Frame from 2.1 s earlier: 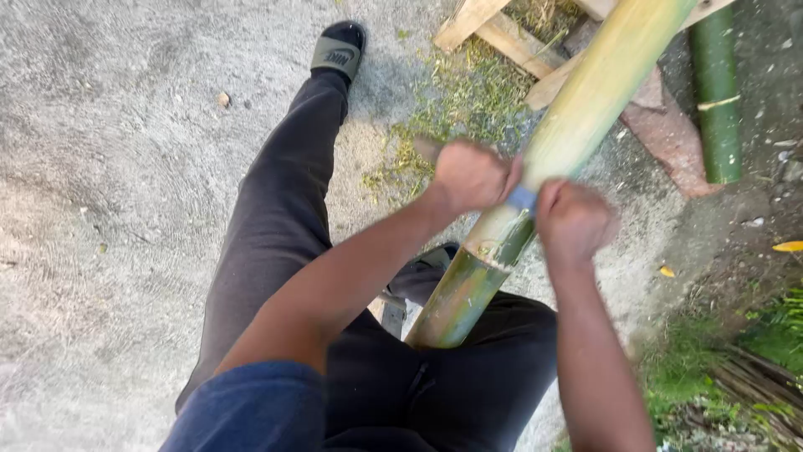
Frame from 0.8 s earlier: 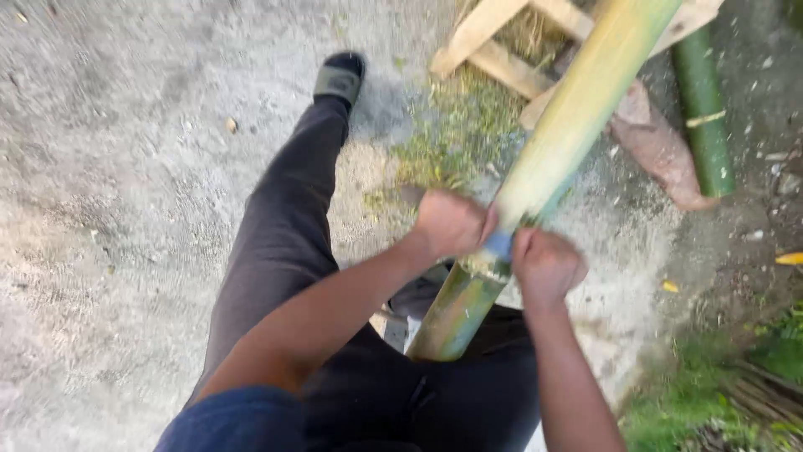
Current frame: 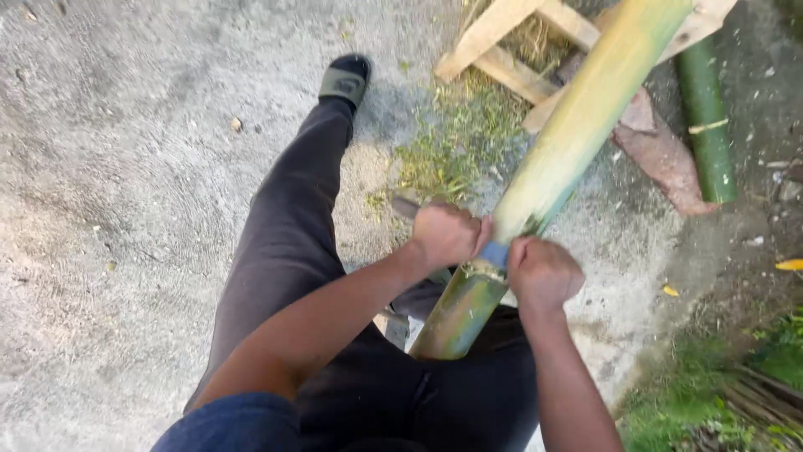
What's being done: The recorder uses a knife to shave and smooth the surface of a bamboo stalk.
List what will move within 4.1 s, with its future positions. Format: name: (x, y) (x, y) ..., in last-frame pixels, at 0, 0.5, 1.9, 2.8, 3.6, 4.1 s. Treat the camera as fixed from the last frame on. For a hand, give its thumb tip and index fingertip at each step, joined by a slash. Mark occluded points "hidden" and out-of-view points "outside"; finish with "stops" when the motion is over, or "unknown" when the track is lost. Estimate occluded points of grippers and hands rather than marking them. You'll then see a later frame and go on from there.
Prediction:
knife with wooden handle: (493, 252) (497, 232) (484, 268) (521, 226) (524, 200) (535, 196)
left hand: (491, 218)/(464, 237) (495, 198)/(469, 221) (480, 239)/(450, 257) (520, 194)/(487, 207) (524, 167)/(489, 188) (540, 161)/(501, 184)
right hand: (531, 235)/(530, 256) (531, 214)/(531, 240) (521, 249)/(520, 275) (564, 205)/(556, 227) (568, 181)/(561, 203) (580, 176)/(566, 203)

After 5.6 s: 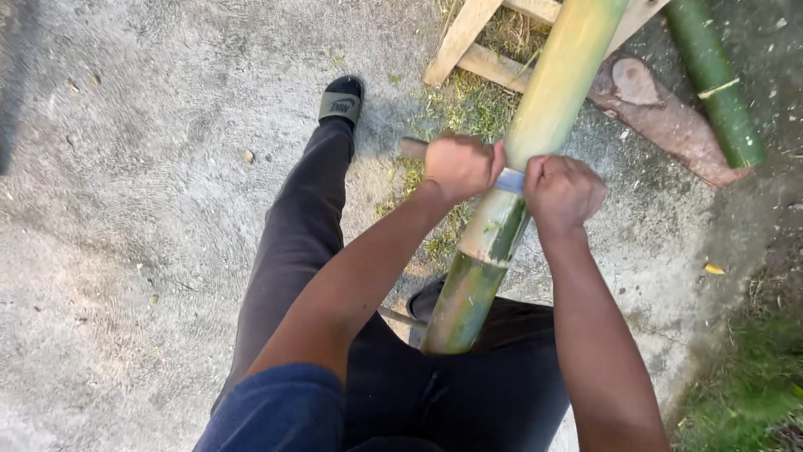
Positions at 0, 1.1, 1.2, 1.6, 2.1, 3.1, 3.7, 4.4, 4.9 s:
knife with wooden handle: (508, 180) (502, 203) (488, 248) (491, 252) (496, 217) (483, 241) (485, 245) (487, 231) (495, 221)
left hand: (501, 151)/(475, 175) (497, 171)/(469, 195) (486, 207)/(461, 228) (486, 212)/(459, 232) (491, 188)/(466, 209) (476, 210)/(452, 228) (479, 216)/(450, 237) (481, 200)/(454, 223) (489, 190)/(464, 211)
right hand: (540, 160)/(541, 182) (536, 182)/(537, 206) (524, 217)/(524, 236) (526, 220)/(524, 240) (530, 195)/(528, 218) (521, 208)/(520, 232) (523, 216)/(521, 239) (518, 211)/(521, 232) (529, 196)/(526, 221)

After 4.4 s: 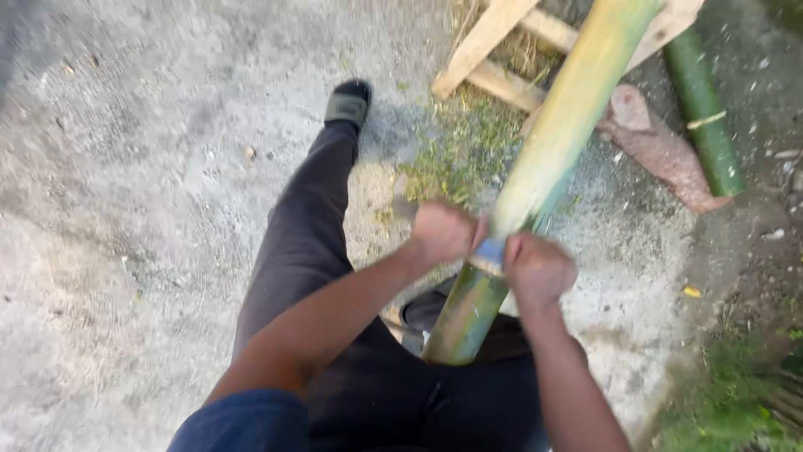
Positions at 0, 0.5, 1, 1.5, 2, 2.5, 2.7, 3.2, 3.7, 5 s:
knife with wooden handle: (489, 249) (498, 239) (529, 188) (534, 184) (534, 183) (532, 177) (526, 189) (516, 211) (503, 247) (512, 244)
left hand: (485, 218)/(457, 238) (494, 209)/(467, 228) (532, 157)/(499, 177) (535, 150)/(506, 168) (540, 147)/(508, 167) (534, 143)/(503, 164) (530, 156)/(501, 175) (518, 179)/(490, 196) (506, 216)/(476, 233) (517, 215)/(487, 228)
right hand: (522, 232)/(523, 252) (533, 218)/(529, 242) (568, 166)/(562, 190) (570, 163)/(566, 185) (568, 166)/(566, 187) (568, 157)/(564, 176) (562, 170)/(558, 190) (550, 191)/(546, 211) (537, 228)/(533, 247) (545, 225)/(540, 244)

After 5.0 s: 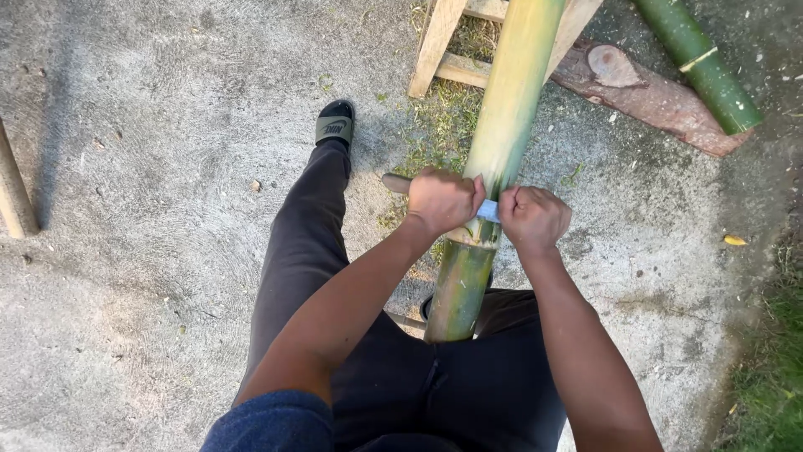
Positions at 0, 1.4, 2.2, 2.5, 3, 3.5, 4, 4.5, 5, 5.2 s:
knife with wooden handle: (487, 210) (485, 166) (492, 175) (497, 144) (492, 173) (483, 204) (490, 201) (489, 208) (496, 192) (500, 162)
left hand: (481, 180)/(460, 201) (477, 137)/(457, 160) (486, 146)/(463, 168) (491, 115)/(469, 140) (488, 142)/(464, 165) (477, 178)/(454, 201) (487, 172)/(462, 191) (486, 175)/(457, 198) (495, 161)/(468, 183) (500, 129)/(471, 153)
right hand: (514, 185)/(516, 205) (511, 137)/(514, 157) (520, 151)/(523, 169) (525, 117)/(528, 139) (521, 148)/(523, 168) (511, 182)/(514, 204) (518, 177)/(518, 197) (515, 180)/(516, 199) (525, 169)/(523, 187) (529, 139)/(529, 162)

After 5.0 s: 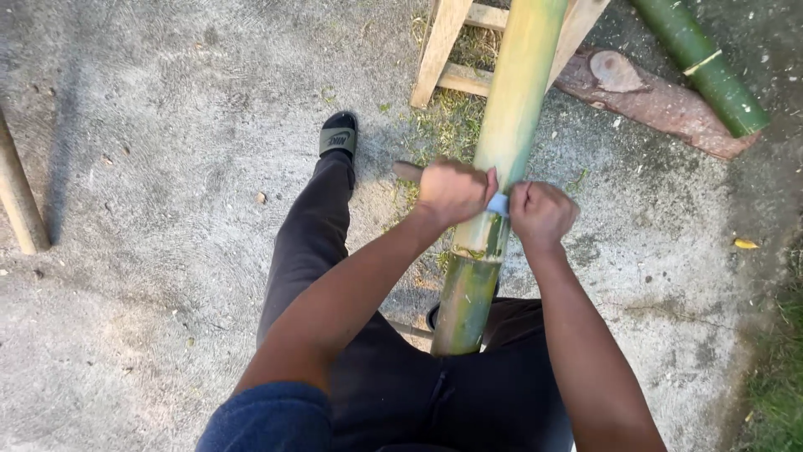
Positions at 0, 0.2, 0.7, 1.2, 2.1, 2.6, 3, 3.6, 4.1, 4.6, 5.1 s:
knife with wooden handle: (497, 202) (501, 172) (499, 170) (500, 169) (512, 153) (517, 141) (507, 167) (510, 178) (511, 190) (506, 207) (505, 191)
left hand: (495, 172)/(468, 194) (499, 139)/(471, 164) (497, 139)/(469, 163) (496, 139)/(471, 162) (512, 123)/(483, 146) (518, 112)/(487, 137) (505, 135)/(478, 162) (513, 149)/(481, 173) (517, 159)/(485, 176) (511, 176)/(480, 196) (510, 158)/(476, 185)
right hand: (527, 178)/(525, 196) (530, 148)/(531, 171) (529, 147)/(529, 168) (529, 147)/(530, 169) (542, 129)/(542, 146) (546, 120)/(543, 144) (536, 144)/(536, 167) (538, 156)/(536, 174) (541, 163)/(536, 183) (536, 184)/(533, 200) (532, 168)/(527, 191)

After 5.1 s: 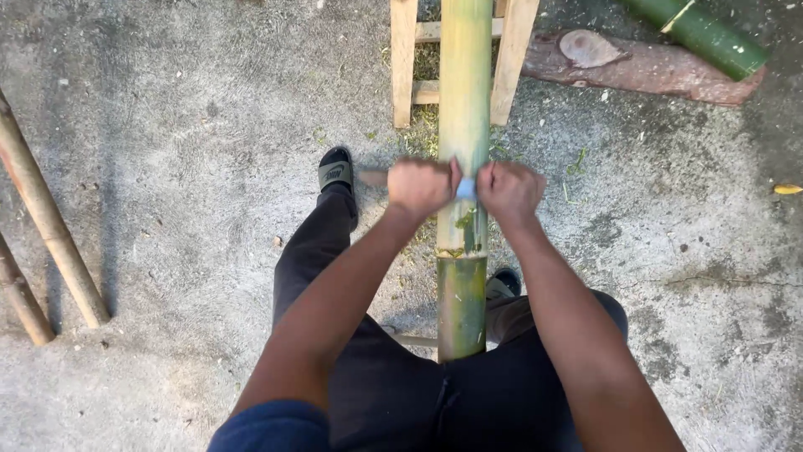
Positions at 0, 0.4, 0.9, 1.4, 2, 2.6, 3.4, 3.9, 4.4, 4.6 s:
knife with wooden handle: (465, 188) (463, 214) (465, 216) (467, 198) (455, 263) (462, 211) (464, 199) (466, 202) (466, 207) (466, 194)
left hand: (458, 156)/(435, 187) (455, 191)/(431, 218) (458, 189)/(436, 213) (460, 175)/(437, 203) (444, 239)/(427, 257) (454, 186)/(434, 208) (452, 175)/(435, 200) (455, 182)/(437, 205) (457, 178)/(435, 202) (455, 175)/(438, 200)
right hand: (487, 163)/(491, 185) (488, 188)/(492, 209) (491, 190)/(494, 211) (489, 177)/(493, 197) (479, 229)/(484, 251) (486, 184)/(489, 198) (485, 176)/(492, 193) (490, 182)/(495, 201) (491, 173)/(498, 194) (487, 174)/(494, 192)

